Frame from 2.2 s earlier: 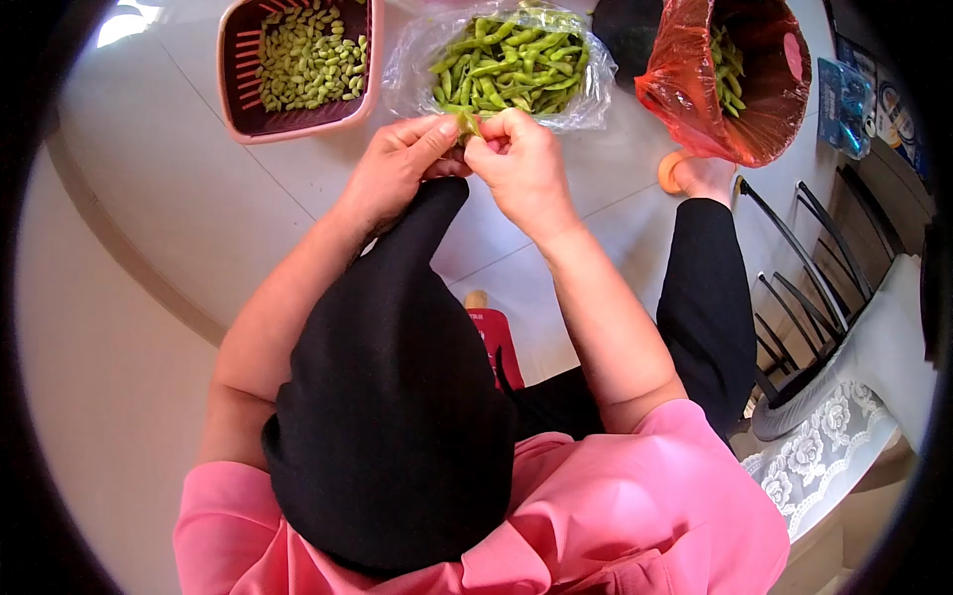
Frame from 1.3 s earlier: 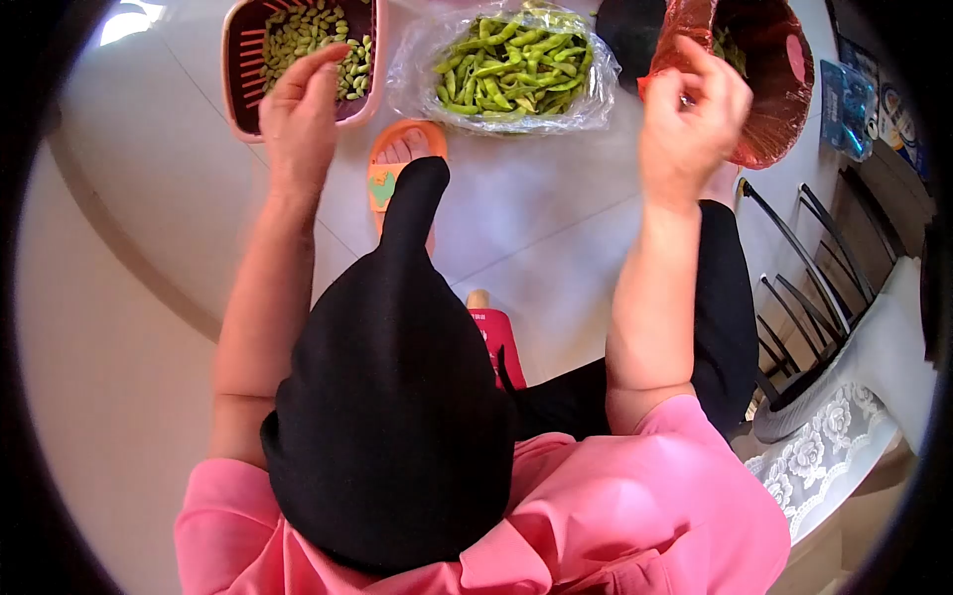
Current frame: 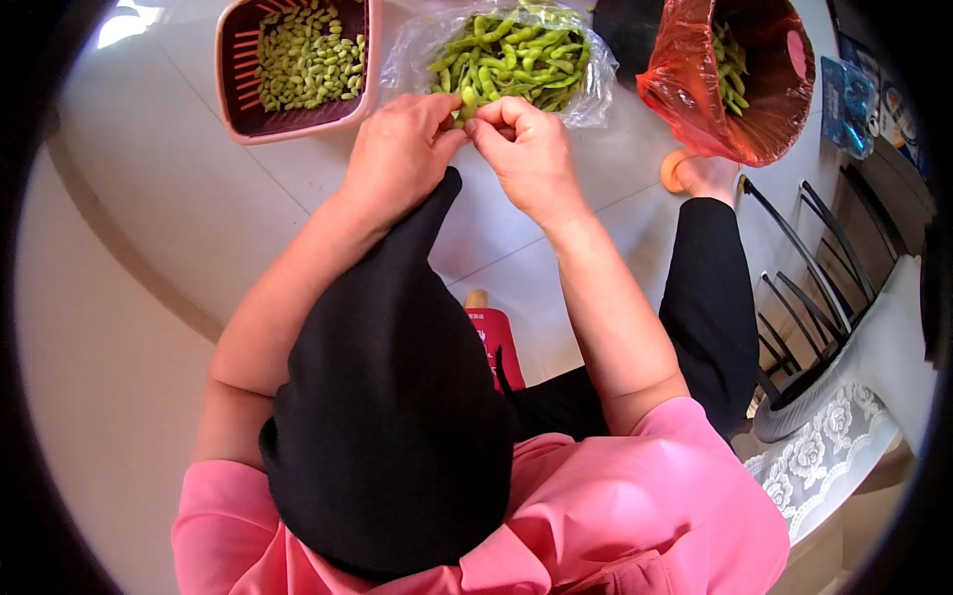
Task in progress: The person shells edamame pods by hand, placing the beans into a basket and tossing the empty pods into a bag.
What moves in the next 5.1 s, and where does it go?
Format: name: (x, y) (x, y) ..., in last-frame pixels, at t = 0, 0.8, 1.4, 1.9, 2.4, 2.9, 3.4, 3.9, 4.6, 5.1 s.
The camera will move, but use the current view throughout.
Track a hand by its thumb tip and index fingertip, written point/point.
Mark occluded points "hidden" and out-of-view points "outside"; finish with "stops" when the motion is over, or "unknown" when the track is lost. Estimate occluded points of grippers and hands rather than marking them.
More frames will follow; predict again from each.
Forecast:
green edamame pod: (466, 110) (476, 130) (457, 149) (474, 129) (480, 124) (456, 129) (466, 119) (479, 132) (473, 136) (479, 151)
left hand: (460, 130)/(453, 102) (466, 132)/(476, 122) (484, 118)/(474, 133) (470, 133)/(479, 121) (469, 132)/(464, 133) (445, 137)/(455, 125) (472, 123)/(461, 126) (471, 136)/(466, 145) (464, 129)/(449, 149) (475, 149)/(452, 156)
right hand: (473, 126)/(475, 128) (490, 129)/(498, 137) (475, 135)/(482, 147) (484, 133)/(488, 141) (494, 130)/(493, 138) (461, 140)/(474, 144) (487, 129)/(496, 131) (484, 134)/(486, 132) (467, 146)/(484, 148) (480, 154)/(488, 155)

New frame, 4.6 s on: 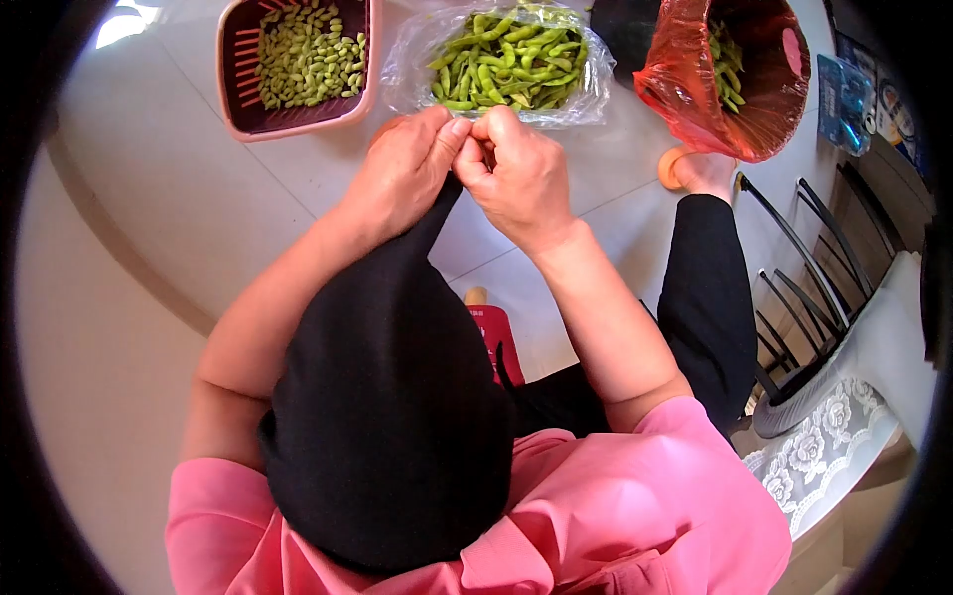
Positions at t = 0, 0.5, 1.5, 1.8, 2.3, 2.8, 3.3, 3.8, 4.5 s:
green edamame pod: (474, 131) (480, 145) (492, 136) (756, 101) hidden hidden hidden hidden hidden
green edamame pod: hidden hidden hidden hidden hidden (462, 89) (462, 112) (474, 128) (454, 118)
left hand: (465, 124)/(450, 144) (476, 144)/(453, 151) (463, 141)/(476, 153) (378, 87)/(410, 89) (305, 57)/(333, 45) (461, 124)/(449, 86) (462, 135)/(451, 114) (464, 127)/(474, 126) (448, 111)/(466, 110)
right hand: (468, 141)/(485, 143) (481, 148)/(488, 150) (481, 137)/(473, 123) (731, 99)/(748, 71) (488, 87)/(502, 79) (459, 104)/(459, 107) (468, 122)/(466, 127) (495, 122)/(500, 130) (803, 113)/(809, 95)

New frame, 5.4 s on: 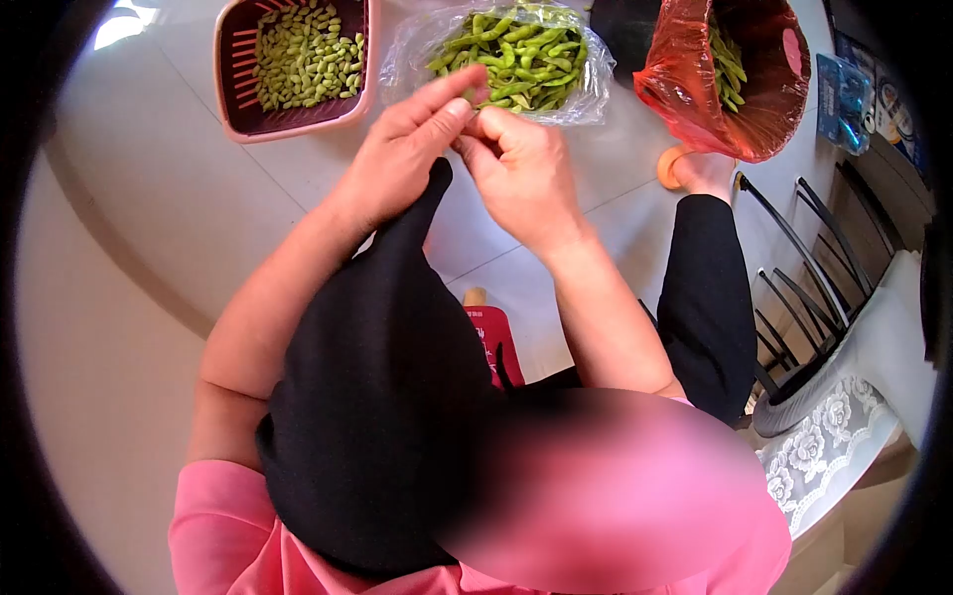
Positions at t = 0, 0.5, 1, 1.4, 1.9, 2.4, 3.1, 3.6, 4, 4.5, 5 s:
green edamame pod: (472, 113) (475, 116) (479, 132) (502, 118) hidden hidden hidden hidden hidden hidden hidden
green edamame pod: hidden hidden hidden hidden hidden hidden (477, 105) (463, 119) (472, 114) (461, 133) (465, 138)
left hand: (461, 105)/(479, 74) (464, 108)/(498, 100) (466, 129)/(490, 122) (449, 121)/(480, 120) (265, 56)/(295, 50) (414, 80)/(433, 85) (470, 127)/(468, 102) (461, 142)/(455, 118) (462, 131)/(463, 121) (459, 140)/(465, 132) (460, 140)/(470, 131)
right hand: (469, 132)/(473, 134) (475, 134)/(478, 145) (493, 131)/(496, 147) (536, 126)/(532, 142) (764, 113)/(771, 95) (509, 65)/(528, 63) (484, 116)/(480, 115) (465, 127)/(464, 130) (473, 123)/(481, 132) (472, 137)/(479, 141) (472, 138)/(477, 143)

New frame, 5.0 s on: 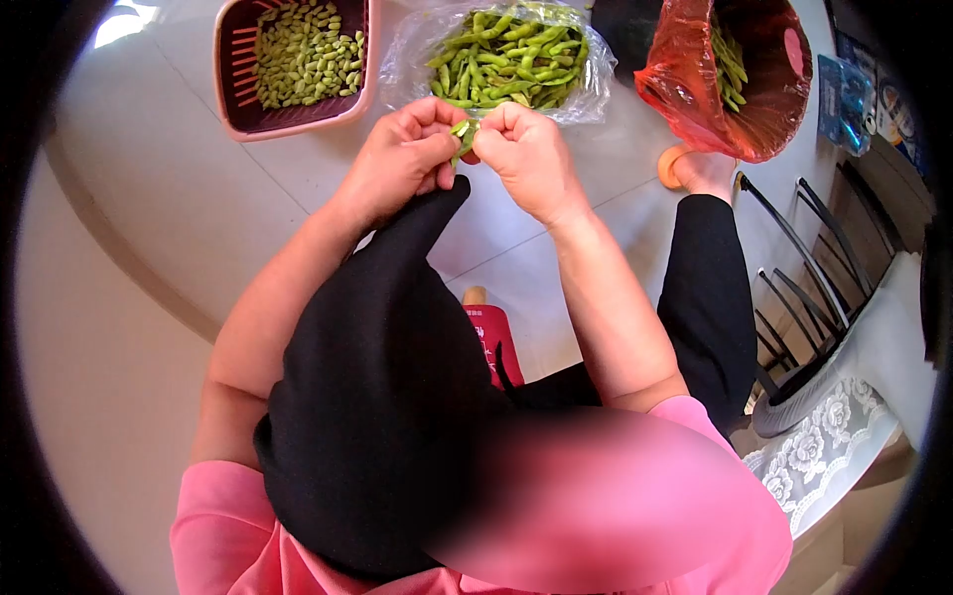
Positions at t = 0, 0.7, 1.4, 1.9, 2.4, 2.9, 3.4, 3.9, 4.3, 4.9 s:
green edamame pod: (465, 137) (461, 134) (485, 168) (789, 99) (775, 83) hidden hidden hidden hidden hidden
green edamame pod: hidden hidden hidden hidden hidden hidden (496, 114) (479, 108) (484, 114) (480, 133)
left hand: (460, 138)/(470, 130) (466, 135)/(463, 139) (468, 159)/(475, 172) (321, 85)/(352, 71) (319, 78)/(349, 64) (494, 156)/(510, 135) (485, 124)/(497, 97) (483, 133)/(470, 106) (489, 140)/(469, 122) (480, 133)/(480, 130)
right hand: (472, 136)/(476, 142) (470, 140)/(476, 141) (499, 160)/(495, 164) (807, 108)/(814, 100) (789, 94)/(784, 71) (520, 41)/(519, 25) (499, 102)/(509, 102) (488, 122)/(484, 121) (484, 131)/(486, 133) (487, 130)/(492, 140)

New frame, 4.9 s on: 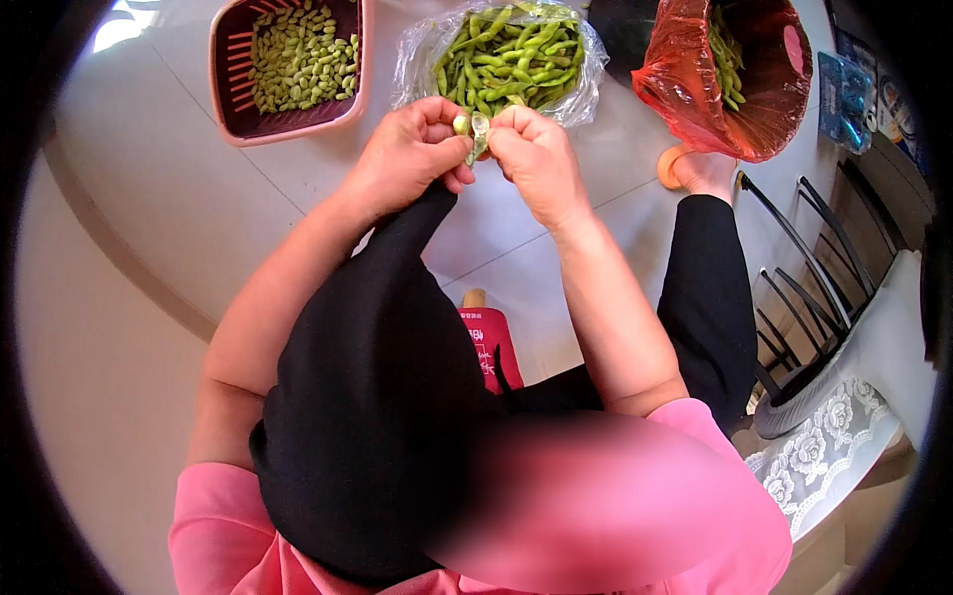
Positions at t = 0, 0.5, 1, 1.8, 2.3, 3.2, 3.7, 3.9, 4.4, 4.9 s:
green edamame pod: (475, 135) (457, 134) (469, 124) (755, 58) hidden hidden hidden hidden hidden hidden
green edamame pod: hidden hidden hidden hidden hidden (484, 109) (460, 109) (465, 108) (456, 118) (469, 122)
left hand: (474, 136)/(474, 133) (451, 132)/(465, 124) (428, 107)/(447, 108) (390, 83)/(447, 78) (407, 106)/(432, 74) (433, 114)/(440, 96) (445, 122)/(444, 98) (448, 123)/(456, 102) (454, 141)/(447, 119) (460, 141)/(460, 117)
right hand: (482, 133)/(487, 142) (467, 144)/(464, 153) (484, 130)/(489, 145) (763, 99)/(776, 66) (534, 95)/(530, 74) (481, 102)/(497, 108) (475, 115)/(468, 128) (474, 109)/(464, 117) (464, 124)/(461, 128) (477, 131)/(476, 135)

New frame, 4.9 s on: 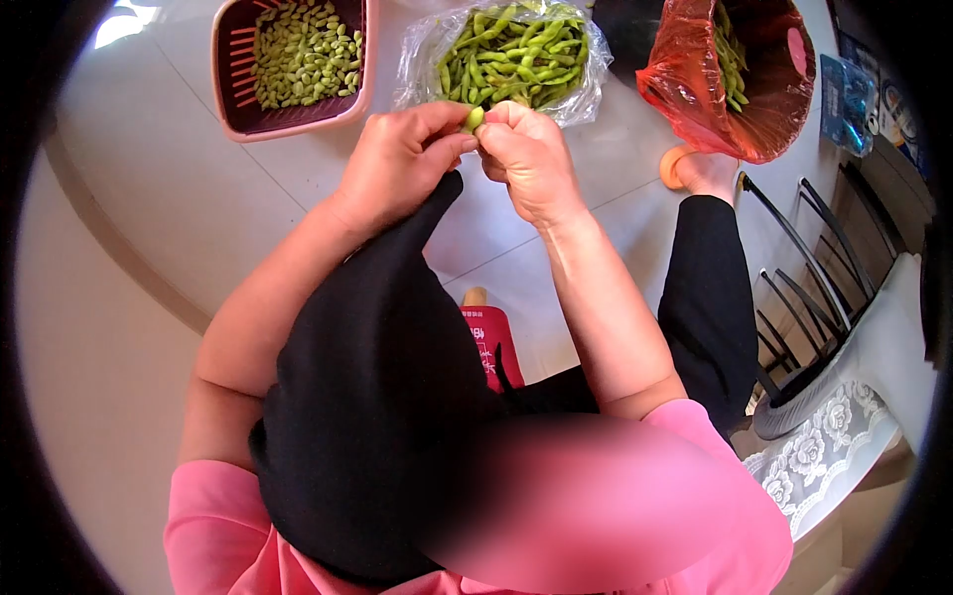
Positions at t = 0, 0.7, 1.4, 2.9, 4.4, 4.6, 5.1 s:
green edamame pod: (474, 119) (464, 137) (478, 143) (464, 124) hidden hidden hidden
left hand: (464, 138)/(464, 114) (461, 130)/(474, 104) (468, 152)/(473, 129) (458, 125)/(458, 160) (415, 95)/(434, 86) (454, 109)/(462, 77) (454, 97)/(459, 70)
right hand: (481, 128)/(480, 132) (472, 120)/(467, 135) (497, 123)/(493, 138) (479, 121)/(478, 128) (495, 57)/(512, 59) (512, 74)/(519, 75) (493, 79)/(500, 72)

